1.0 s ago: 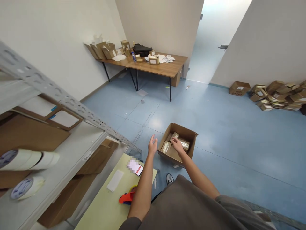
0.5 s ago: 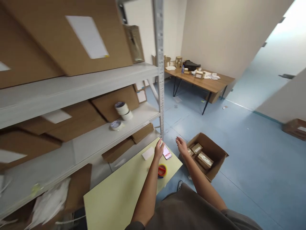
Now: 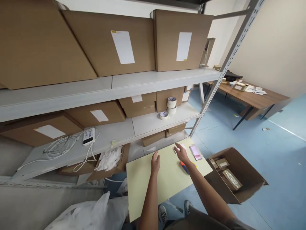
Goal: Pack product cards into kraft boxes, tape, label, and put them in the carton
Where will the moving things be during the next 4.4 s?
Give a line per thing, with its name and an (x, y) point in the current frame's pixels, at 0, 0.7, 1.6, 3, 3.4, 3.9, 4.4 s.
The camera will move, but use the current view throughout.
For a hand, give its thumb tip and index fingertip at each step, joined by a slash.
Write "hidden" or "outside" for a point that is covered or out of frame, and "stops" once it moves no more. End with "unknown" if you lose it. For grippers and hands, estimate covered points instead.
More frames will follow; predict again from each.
orange and blue tape dispenser: (185, 167) (188, 164) (182, 149) (153, 124) (153, 124) (156, 123) (156, 123)
left hand: (160, 153)/(158, 151) (179, 176)/(177, 172) (171, 166)/(169, 163) (142, 139)/(129, 135) (139, 153)/(135, 147) (134, 181)/(132, 173) outside
right hand: (175, 147)/(174, 143) (190, 170)/(189, 164) (185, 155)/(183, 152) (157, 128)/(154, 123) (154, 127)/(152, 121) (153, 158)/(151, 152) (142, 194)/(138, 186)

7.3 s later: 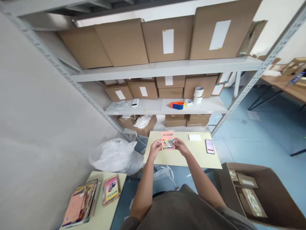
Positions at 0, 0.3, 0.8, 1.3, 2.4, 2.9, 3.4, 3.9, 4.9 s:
pink product card pack: (168, 141) (174, 134) (163, 126) (161, 124) (167, 143) (164, 142) (153, 137) stops
left hand: (163, 145)/(162, 140) (169, 138)/(168, 135) (158, 129)/(161, 126) (157, 126)/(160, 122) (164, 145)/(164, 143) (162, 149)/(162, 145) unknown
right hand: (173, 143)/(172, 140) (176, 137)/(175, 134) (165, 130)/(166, 126) (163, 128)/(165, 124) (168, 141)/(169, 142) (166, 143)/(166, 144) (153, 137)/(155, 138) (167, 135)/(168, 132) (175, 108)/(174, 107)

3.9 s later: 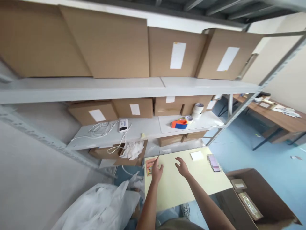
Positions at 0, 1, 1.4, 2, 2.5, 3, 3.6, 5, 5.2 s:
orange and blue tape dispenser: (180, 124) (178, 125) (177, 145) (211, 177) (219, 179) stops
white foam wrapping sheet: hidden hidden hidden hidden hidden hidden hidden (65, 220) (76, 218)
left hand: (162, 164)/(160, 157) (172, 153)/(168, 148) (166, 166)/(164, 160) (187, 181)/(185, 175) (187, 181)/(185, 173) (128, 226)/(123, 216) outside outside outside
right hand: (176, 164)/(175, 159) (181, 129)/(180, 127) (181, 151)/(179, 149) (215, 181)/(212, 179) (208, 172)/(205, 167) (152, 189)/(147, 187) (94, 229)/(92, 219) (73, 204)/(82, 200) (88, 204)/(95, 199)

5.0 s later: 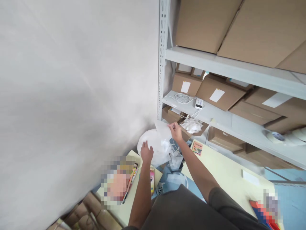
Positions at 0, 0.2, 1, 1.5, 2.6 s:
white foam wrapping sheet: (163, 130) (170, 132) (245, 161) (228, 164) (212, 167)
left hand: (151, 146)/(147, 140) (163, 142)/(155, 132) (245, 160)/(241, 155) (220, 153)/(217, 150) (198, 159)/(191, 154)
right hand: (169, 125)/(170, 127) (178, 130)/(178, 131) (259, 182)/(251, 176) (260, 179)/(252, 177) (221, 185)/(221, 178)

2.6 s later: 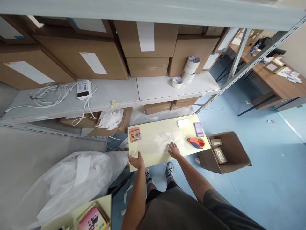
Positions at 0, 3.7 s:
pink product card pack: (135, 134) (154, 139)
white foam wrapping sheet: (157, 144) (165, 140)
left hand: (139, 151)/(131, 151) (155, 153)/(156, 148)

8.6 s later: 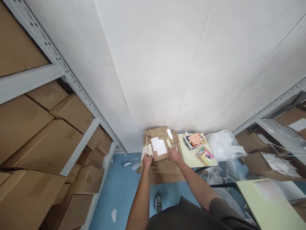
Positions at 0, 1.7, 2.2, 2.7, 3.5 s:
flattened kraft box with white labels: (158, 147) (159, 161) (152, 161) (145, 152) (151, 144)
flattened kraft box with white labels: hidden hidden (173, 158) (169, 144) (173, 141)
left hand: (153, 156)/(150, 153) (151, 173)/(146, 166) (140, 170)/(137, 163) (135, 162)/(131, 156) (138, 156)/(135, 147)

